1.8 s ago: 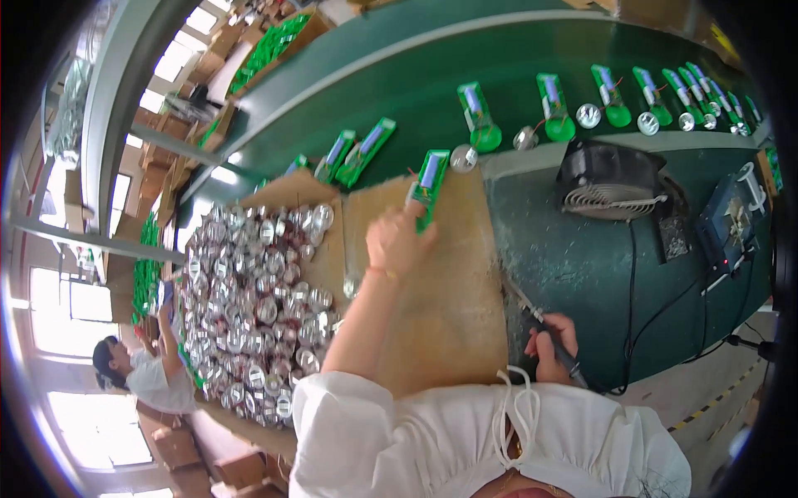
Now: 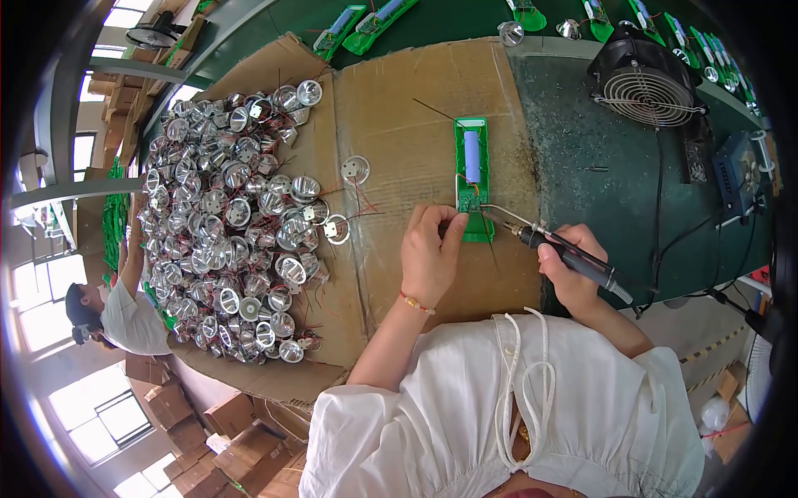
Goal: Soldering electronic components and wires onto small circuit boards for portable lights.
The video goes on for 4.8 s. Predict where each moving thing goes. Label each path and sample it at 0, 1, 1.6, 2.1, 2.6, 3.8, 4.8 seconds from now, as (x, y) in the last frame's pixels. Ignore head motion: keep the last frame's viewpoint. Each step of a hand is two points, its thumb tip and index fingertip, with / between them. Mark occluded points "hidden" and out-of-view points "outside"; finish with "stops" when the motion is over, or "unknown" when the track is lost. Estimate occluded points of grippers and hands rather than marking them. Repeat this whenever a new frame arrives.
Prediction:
soldering iron: (561, 249) (568, 251) (566, 250) (558, 244) (569, 242) (597, 222) (550, 242)
green light housing with battery: (473, 178) (476, 178) (476, 177) (475, 176) (475, 175) (500, 2) (500, 2)
green light housing with battery: (378, 22) (378, 22) (378, 22) (378, 22) (378, 22) (440, 156) (448, 175)
silver LED reflector with wires: (355, 169) (355, 169) (355, 169) (355, 169) (355, 169) (355, 169) (429, 260)
left hand: (461, 215)/(453, 216) (464, 216)/(454, 218) (462, 216)/(454, 219) (462, 219)/(455, 223) (461, 218)/(453, 222) (464, 202)/(446, 215) (431, 218)/(427, 224)
right hand: (541, 246)/(552, 244) (552, 242)/(561, 238) (549, 241)/(559, 235) (542, 236)/(550, 233) (556, 232)/(562, 228) (582, 211)/(586, 209) (531, 239)/(539, 234)

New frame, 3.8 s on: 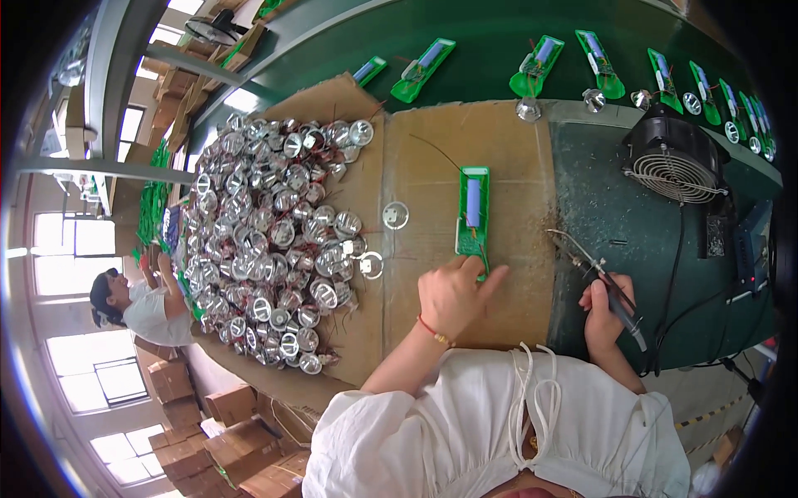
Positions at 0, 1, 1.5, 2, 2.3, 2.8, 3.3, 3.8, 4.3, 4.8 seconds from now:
soldering iron: (607, 293) (559, 308) (553, 298) (561, 298) (562, 303) (556, 305) (567, 302) (603, 294) (594, 292) (607, 289)
green light housing with battery: (473, 218) (478, 233) (479, 232) (480, 233) (478, 234) (477, 234) (473, 235) (505, 171) (535, 53) (535, 53)
green light housing with battery: (423, 68) (423, 68) (423, 68) (423, 68) (423, 68) (423, 68) (423, 68) (423, 68) (475, 76) (483, 213)
silver LED reflector with wires: (395, 215) (447, 309) (452, 311) (453, 309) hidden hidden hidden (496, 242) (518, 90) (518, 90)
left hand: (489, 260)/(471, 269) (457, 270)/(453, 273) (467, 273)/(459, 279) (469, 271)/(459, 279) (461, 267)/(457, 268) (473, 266)/(467, 269) (472, 265)/(465, 268) (480, 201)/(476, 206) (470, 114)/(451, 113) (398, 244)/(389, 234)
right hand: (595, 281)/(600, 278) (542, 303)/(550, 299) (530, 288)/(540, 287) (544, 287)/(551, 285) (546, 291)/(553, 289) (536, 295)/(547, 293) (552, 292)/(560, 289) (582, 277)/(587, 277) (578, 281)/(586, 281) (589, 273)/(592, 272)

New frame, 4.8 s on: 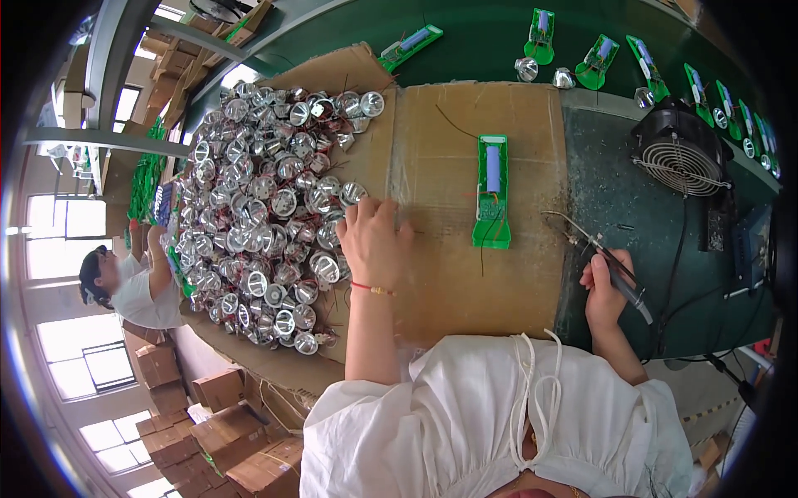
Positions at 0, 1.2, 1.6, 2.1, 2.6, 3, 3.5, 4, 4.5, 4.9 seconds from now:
soldering iron: (614, 271) (577, 262) (573, 263) (570, 256) (600, 263) (601, 262) (604, 258) (608, 262) (583, 258) (566, 238)
green light housing with battery: (493, 190) (492, 192) (493, 191) (492, 190) (526, 28) stops
green light housing with battery: (409, 46) (409, 46) (409, 46) (409, 46) (409, 46) (409, 46) (460, 83) (476, 176) stops
silver LED reflector with wires: hidden hidden (477, 261) (478, 265) (507, 63) stops
silver LED reflector with wires: (372, 103) (372, 103) (372, 103) (372, 103) (372, 103) (372, 103) (372, 103) (408, 159) (449, 228) (459, 256)
left hand: (404, 220)/(395, 209) (480, 221)/(472, 228) (478, 222)/(473, 229) (479, 226)/(473, 232) (473, 219)/(465, 225) (480, 66)/(465, 59) (459, 120)/(433, 93) (385, 97)/(371, 90) (438, 185)/(437, 180) (460, 207)/(453, 213)
right hand: (597, 255)/(599, 255) (556, 253)/(565, 253) (557, 252)/(564, 251) (552, 243)/(559, 247) (584, 246)/(587, 246) (582, 247)/(587, 248) (586, 243)/(590, 244) (593, 242)/(593, 246) (566, 246)/(572, 246) (538, 229)/(548, 226)

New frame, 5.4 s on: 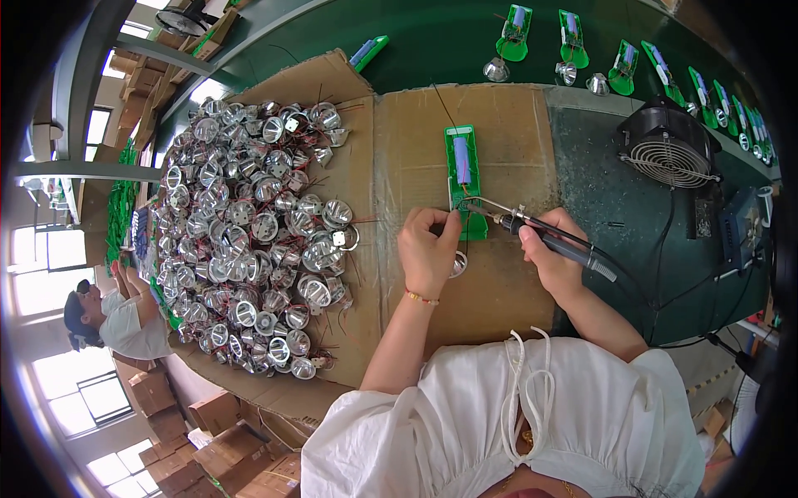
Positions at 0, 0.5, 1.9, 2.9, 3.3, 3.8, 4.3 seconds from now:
soldering iron: (554, 238) (559, 242) (556, 247) (590, 255) (587, 264) (603, 251) (600, 274)
green light housing with battery: (465, 182) (463, 183) (467, 183) (480, 95) (498, 37) stops
green light housing with battery: (368, 52) (368, 52) (368, 52) (368, 52) (401, 42) (476, 193) (471, 221)
silver LED reflector with wires: (456, 263) (455, 263) (464, 262) (493, 162) (502, 73) stops
left hand: (453, 212)/(445, 220) (452, 210)/(445, 220) (460, 213)/(451, 220) (459, 133)/(451, 133) (384, 70)/(378, 51) (458, 219)/(429, 177) (369, 218)/(367, 219)
right hand: (523, 228)/(533, 230) (539, 233)/(545, 232) (530, 235)/(538, 238) (574, 241)/(578, 243) (567, 252)/(576, 251) (584, 235)/(587, 232) (582, 256)/(585, 253)

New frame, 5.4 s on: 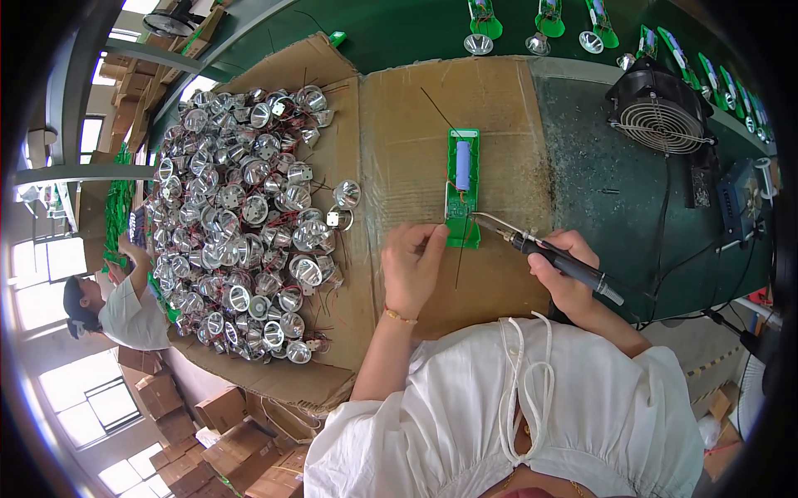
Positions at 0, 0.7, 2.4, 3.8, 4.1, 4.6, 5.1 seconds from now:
left hand: (438, 228)/(437, 230) (456, 229)/(452, 229) (451, 232)/(450, 232) (453, 230)/(451, 231) (455, 227)/(452, 227) (454, 224)/(453, 224) (454, 221)/(449, 226)

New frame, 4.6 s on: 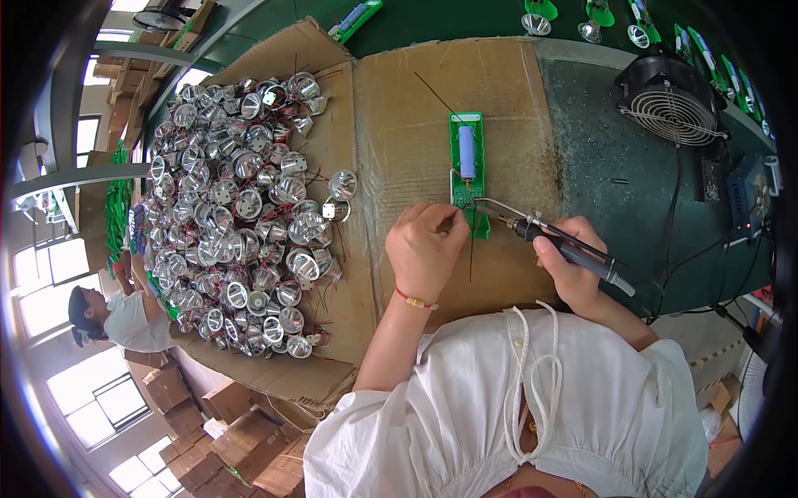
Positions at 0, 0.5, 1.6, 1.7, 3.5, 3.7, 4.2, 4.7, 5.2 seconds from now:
soldering iron: (564, 245) (565, 244) (560, 235) (559, 235) (576, 244) (582, 244) (597, 244) (599, 232) (612, 235)
green light housing with battery: (468, 174) (467, 175) (467, 174) (467, 173) (470, 174) (470, 174) (473, 171) (500, 3) (500, 3)
green light housing with battery: (355, 20) (355, 20) (355, 20) (355, 20) (355, 20) (355, 20) (355, 20) (355, 20) (470, 78)
silver LED reflector with wires: hidden hidden (454, 252) (454, 252) hidden hidden (457, 251) (497, 38) (497, 38)
left hand: (454, 214)/(452, 215) (453, 211)/(449, 217) (455, 211)/(449, 217) (455, 210)/(449, 217) (468, 212)/(460, 212) (468, 212)/(459, 212) (451, 219)/(445, 220) (444, 23)/(422, 14) (467, 141)/(432, 130)
right hand: (537, 238)/(548, 235) (543, 237)/(552, 234) (536, 227)/(544, 223) (536, 227)/(545, 224) (554, 235)/(563, 231) unknown

